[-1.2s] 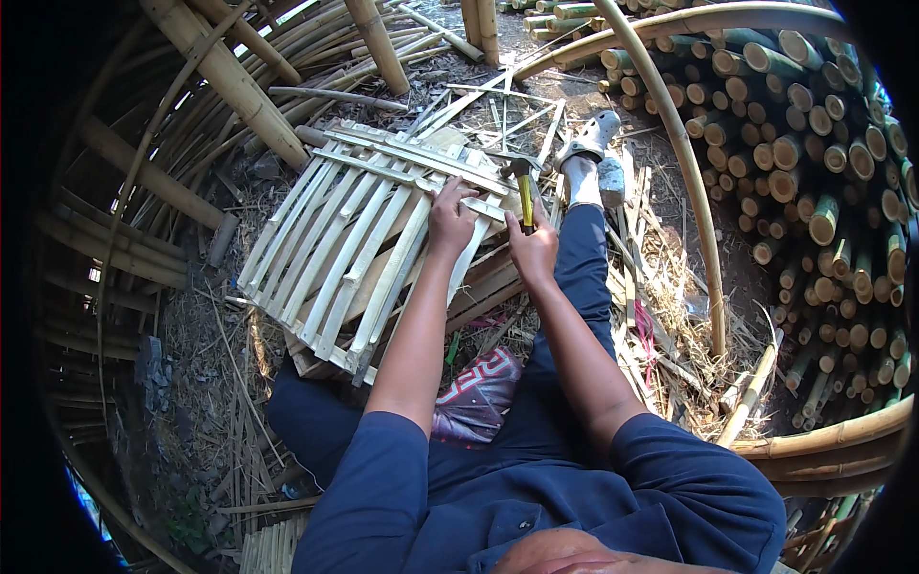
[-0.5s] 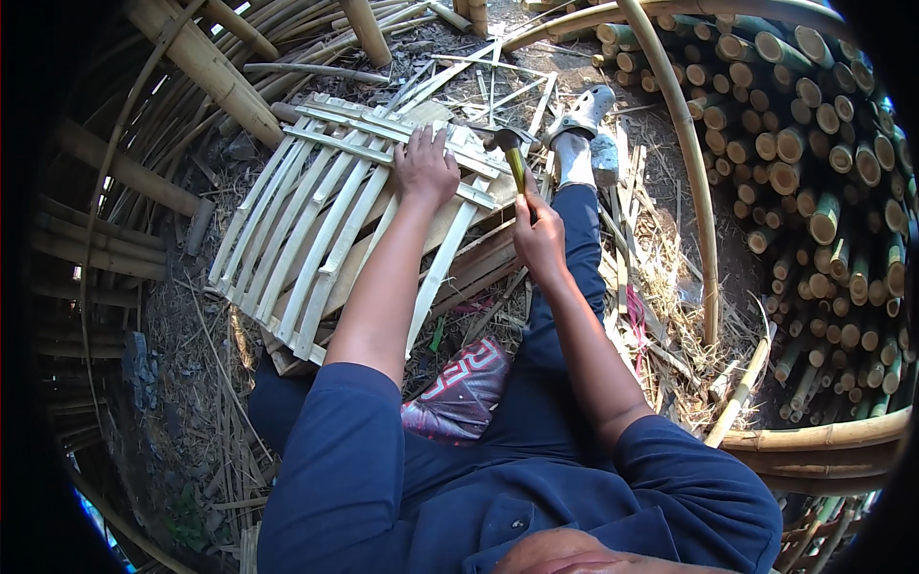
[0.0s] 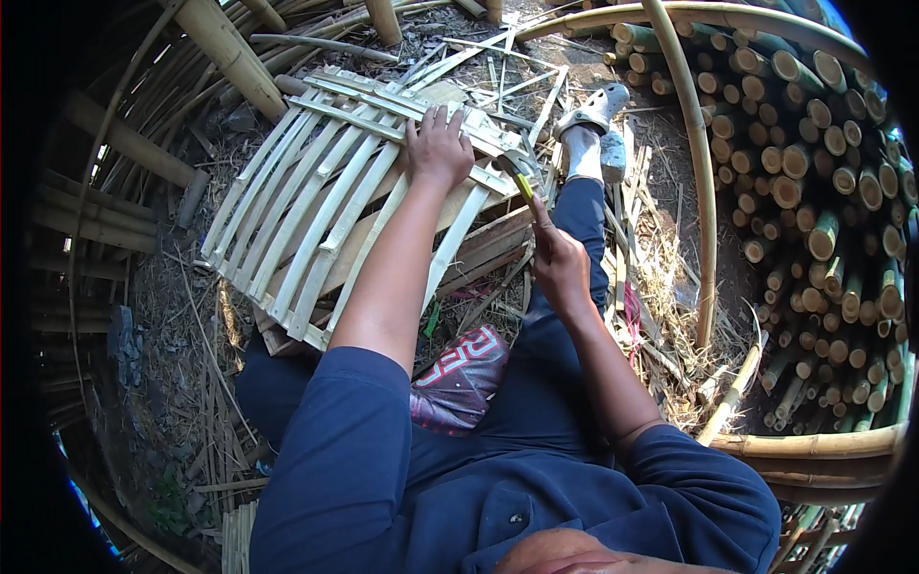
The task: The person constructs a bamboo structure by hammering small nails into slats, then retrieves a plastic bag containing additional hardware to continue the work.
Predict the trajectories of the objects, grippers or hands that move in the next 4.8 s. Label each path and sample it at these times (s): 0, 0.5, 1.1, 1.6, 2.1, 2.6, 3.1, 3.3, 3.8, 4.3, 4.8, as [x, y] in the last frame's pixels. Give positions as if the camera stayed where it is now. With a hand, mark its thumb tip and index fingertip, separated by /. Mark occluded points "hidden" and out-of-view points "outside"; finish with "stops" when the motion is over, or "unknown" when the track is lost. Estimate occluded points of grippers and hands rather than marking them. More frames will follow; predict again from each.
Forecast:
claw hammer with yellow and black handle: [524, 188] [518, 196] [518, 200] [518, 204] [528, 206] [534, 211] [540, 219] [543, 226] [535, 230] [532, 223] [546, 222]
right hand: [539, 239]/[536, 195] [541, 247]/[535, 203] [538, 248]/[530, 209] [540, 251]/[535, 212] [532, 258]/[536, 216] [531, 264]/[543, 222] [532, 260]/[540, 222] [533, 261]/[541, 226] [531, 260]/[537, 227] [529, 259]/[533, 224] [532, 263]/[543, 222]

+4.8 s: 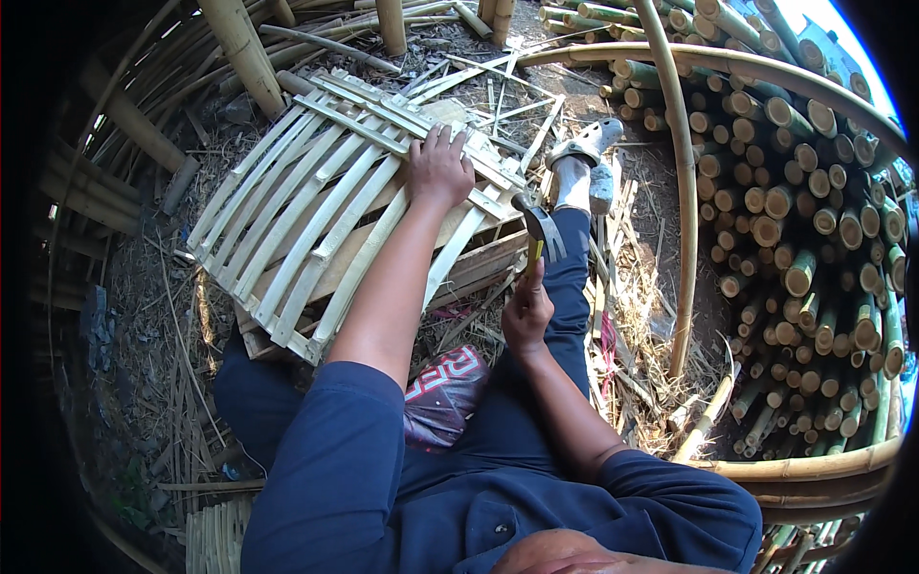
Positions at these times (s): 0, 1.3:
claw hammer with yellow and black handle: [536, 245] [519, 235]

